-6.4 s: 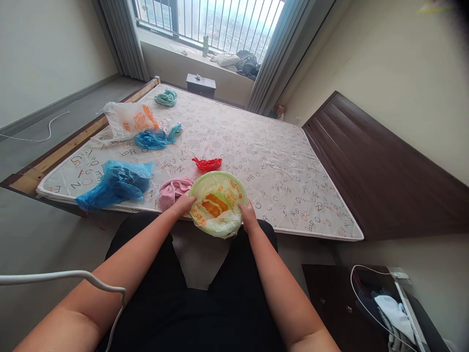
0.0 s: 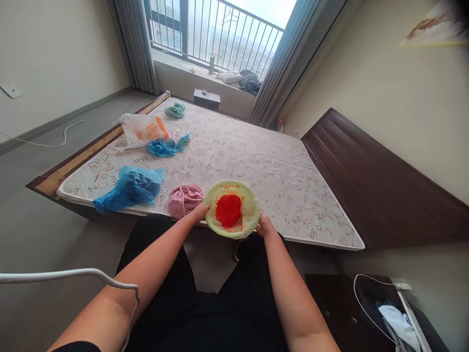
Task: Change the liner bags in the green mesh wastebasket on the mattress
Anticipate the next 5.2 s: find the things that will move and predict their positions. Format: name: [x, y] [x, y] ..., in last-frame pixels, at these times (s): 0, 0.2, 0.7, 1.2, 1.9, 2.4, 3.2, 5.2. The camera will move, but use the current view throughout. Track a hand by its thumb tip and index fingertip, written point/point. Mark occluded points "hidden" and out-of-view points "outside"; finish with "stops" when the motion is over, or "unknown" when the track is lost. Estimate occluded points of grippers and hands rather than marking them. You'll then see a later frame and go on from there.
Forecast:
green mesh wastebasket: [232, 209] [227, 208] [223, 196] [225, 198] [225, 198] [225, 198] [225, 198] [226, 203]
white liner bag with orange print: [232, 208] [230, 208] [225, 194] [226, 197] [226, 197] [226, 197] [226, 199] [228, 201]
red plastic bag: [229, 210] [225, 209] [223, 199] stops
left hand: [212, 208]/[217, 203] [207, 207]/[211, 203] [201, 194]/[205, 197] [189, 191]/[197, 196] [186, 192]/[195, 195] [209, 212]/[212, 216] [210, 205]/[205, 205] [198, 185]/[198, 182]
right hand: [249, 210]/[251, 209] [262, 208]/[267, 208] [258, 204]/[260, 205] [265, 207]/[264, 207] [265, 207]/[263, 207] [256, 210]/[252, 212] [244, 209]/[245, 213] [246, 179]/[246, 181]

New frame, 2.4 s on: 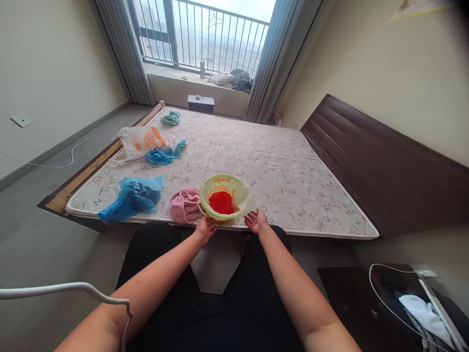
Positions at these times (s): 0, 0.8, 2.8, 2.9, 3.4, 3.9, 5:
green mesh wastebasket: [223, 198] [223, 198] [224, 204] [224, 202] [220, 213] [225, 221] [222, 221]
white liner bag with orange print: [224, 197] [225, 199] [227, 201] [227, 199] [226, 214] [230, 223] [226, 223]
red plastic bag: [221, 202] [221, 202] [220, 200] [222, 199] [223, 206] [228, 212] [222, 212]
left hand: [208, 214]/[212, 218] [208, 207]/[204, 207] [195, 188]/[194, 185] [197, 190]/[197, 186] [199, 187]/[199, 183] [206, 190]/[208, 187] [216, 188]/[216, 192]
right hand: [256, 208]/[253, 210] [242, 208]/[244, 211] [242, 177]/[243, 180] [239, 174]/[239, 179] [230, 186]/[232, 186] [232, 194]/[233, 195] [249, 206]/[246, 206]

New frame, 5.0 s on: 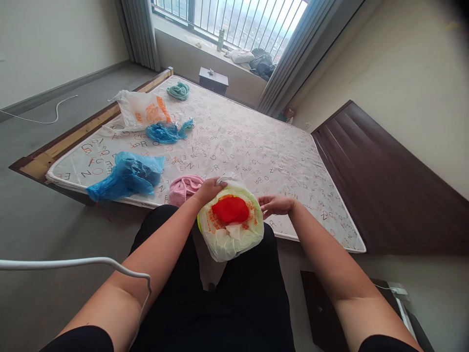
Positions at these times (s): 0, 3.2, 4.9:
green mesh wastebasket: [229, 220] [229, 199] [229, 199]
white liner bag with orange print: [232, 222] [241, 200] [241, 197]
red plastic bag: [230, 209] [229, 198] [228, 201]
left hand: [228, 183]/[225, 186] [209, 171]/[213, 173] [200, 165]/[201, 175]

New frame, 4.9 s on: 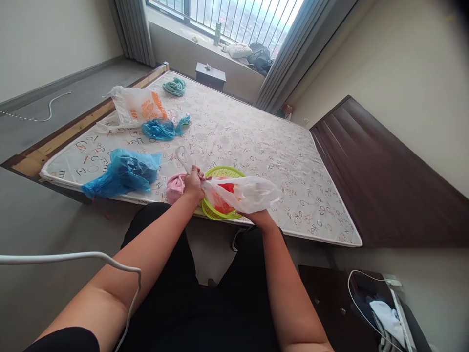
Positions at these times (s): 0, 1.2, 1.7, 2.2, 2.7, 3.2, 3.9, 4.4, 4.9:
white liner bag with orange print: [238, 193] [231, 196] [233, 199] [227, 199] [228, 200] [228, 203] [221, 199] [223, 199] [226, 203]
left hand: [196, 161]/[198, 171] [232, 195]/[231, 192] [232, 199]/[234, 197] [237, 197]/[232, 192] [236, 195]/[229, 198] [237, 198]/[230, 196] [223, 186]/[221, 188] [231, 193]/[226, 194] [232, 197]/[232, 194]
right hand: [238, 213]/[244, 187] [226, 186]/[228, 184] [238, 182]/[238, 183] [234, 185]/[224, 180] [233, 189]/[236, 180] [232, 190]/[232, 180] [222, 193]/[223, 192] [226, 193]/[229, 187] [223, 195]/[223, 188]

